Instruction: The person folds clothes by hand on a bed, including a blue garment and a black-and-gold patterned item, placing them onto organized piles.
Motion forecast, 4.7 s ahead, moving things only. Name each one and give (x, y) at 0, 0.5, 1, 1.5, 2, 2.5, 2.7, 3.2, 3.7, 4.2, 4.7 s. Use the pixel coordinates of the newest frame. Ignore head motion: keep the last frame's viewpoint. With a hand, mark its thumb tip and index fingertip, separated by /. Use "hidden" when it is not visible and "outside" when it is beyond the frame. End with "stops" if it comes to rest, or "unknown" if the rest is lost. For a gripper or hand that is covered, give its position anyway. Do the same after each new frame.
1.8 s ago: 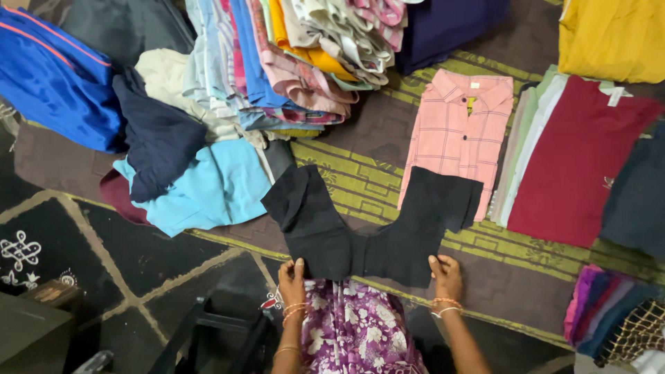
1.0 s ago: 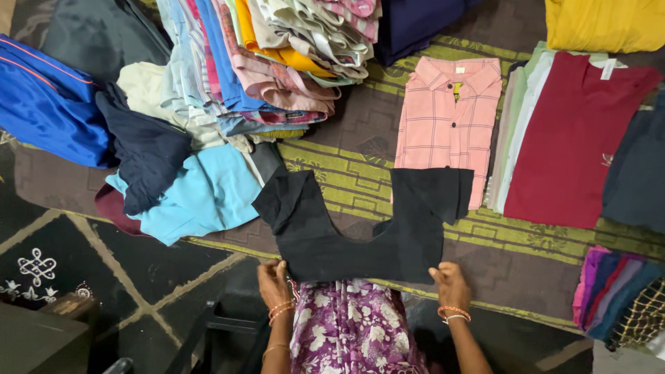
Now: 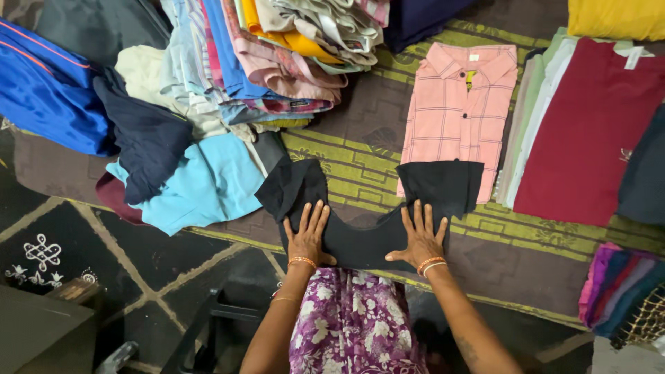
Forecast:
black short-sleeved blouse: (364, 245) (380, 243) (374, 243) (394, 228) (377, 241) (370, 246) stops
left hand: (333, 266)/(325, 205) (418, 192)/(403, 186) (407, 154)/(402, 151) (407, 150)/(407, 150) (364, 249)/(371, 235) (370, 253)/(358, 227) (370, 258)/(344, 219) (371, 261)/(333, 213) (365, 257)/(332, 214) (315, 174)/(303, 147) (320, 153)/(314, 150)
right hand: (386, 262)/(406, 209) (384, 262)/(409, 206) (383, 267)/(387, 226) (391, 269)/(372, 252) (378, 282)/(366, 251) (380, 254)/(372, 229) (380, 255)/(387, 217) (382, 262)/(388, 213) (381, 261)/(387, 213) (335, 271)/(320, 237) (324, 271)/(317, 232)

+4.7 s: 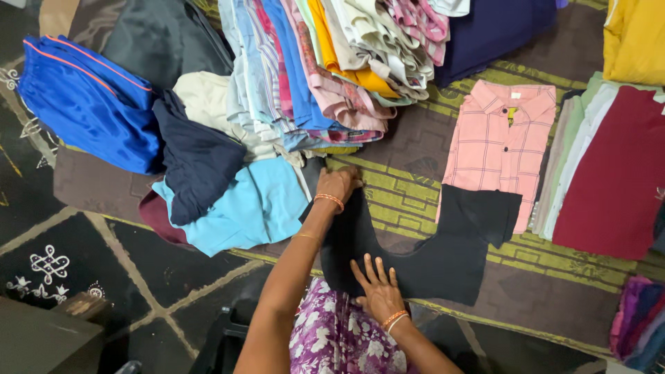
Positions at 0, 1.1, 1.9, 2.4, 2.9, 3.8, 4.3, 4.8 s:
black short-sleeved blouse: (403, 272) (393, 264) (389, 264) (386, 271) (415, 275) (432, 272) (411, 272) (419, 270)
left hand: (360, 183)/(353, 179) (293, 225)/(295, 228) (284, 212)/(287, 214) (279, 232)/(268, 225) (441, 212)/(436, 201) (459, 203)/(437, 206) (447, 195)/(436, 198) (474, 229)/(465, 213)
right hand: (358, 301)/(354, 261) (364, 191)/(372, 185) (363, 182)/(370, 186) (411, 214)/(411, 205) (516, 214)/(530, 199) (527, 204)/(536, 202) (529, 181)/(537, 178) (528, 180)/(540, 175)

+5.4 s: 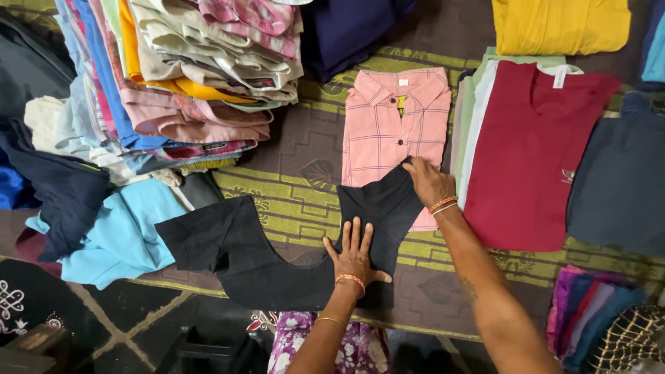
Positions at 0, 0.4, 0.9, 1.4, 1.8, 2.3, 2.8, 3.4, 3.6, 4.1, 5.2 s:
black short-sleeved blouse: (320, 283) (316, 277) (315, 280) (312, 281) (319, 276) (301, 281) (302, 279) (298, 281) (299, 278) (294, 277) (237, 344)
left hand: (390, 282)/(368, 222) (385, 295)/(364, 230) (386, 305)/(377, 269) (379, 308)/(373, 273) (357, 329)/(359, 293) (223, 247)/(223, 241) (243, 186)/(238, 177) (247, 192)/(243, 185) (244, 188)/(242, 183) (241, 191)/(241, 185) outside
right hand: (405, 166)/(416, 163) (406, 159)/(417, 158) (413, 180)/(423, 165) (401, 168)/(404, 140) (367, 209)/(368, 181) (344, 187)/(339, 170) (348, 189)/(351, 181) (345, 184)/(350, 182) (357, 176)/(363, 177) (350, 184)/(353, 182) (304, 281)/(314, 260)

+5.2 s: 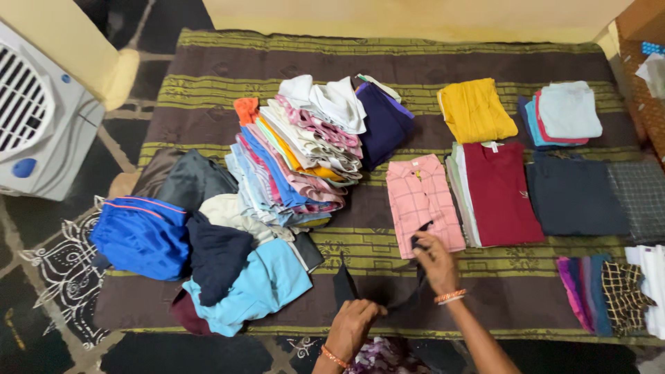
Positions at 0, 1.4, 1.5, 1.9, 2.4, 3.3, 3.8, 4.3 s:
black short-sleeved blouse: (390, 301) (458, 342) (462, 350) (479, 343) (498, 330) (443, 234) (388, 281) (383, 297)
left hand: (373, 316)/(381, 313) (464, 351)/(451, 347) (461, 362)/(450, 352) (449, 368)/(435, 361) (439, 323)/(431, 318) (407, 208)/(406, 187) (366, 338)/(367, 331) (369, 328)/(370, 325)
right hand: (421, 248)/(423, 233) (466, 337)/(465, 329) (471, 344)/(472, 337) (512, 333)/(510, 328) (556, 315)/(555, 305) (489, 225)/(486, 215) (427, 313)/(421, 307) (416, 355)/(412, 349)

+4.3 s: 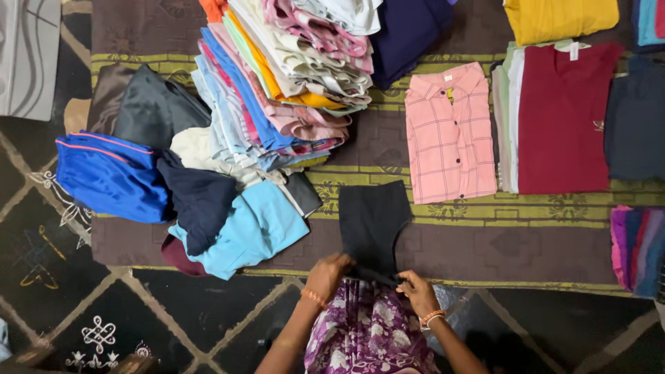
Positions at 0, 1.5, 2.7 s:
left hand: (349, 266)/(350, 263) (352, 237)/(342, 218) (355, 234)/(348, 226)
right hand: (401, 283)/(398, 276) (395, 283)/(396, 286) (395, 289)/(398, 291)

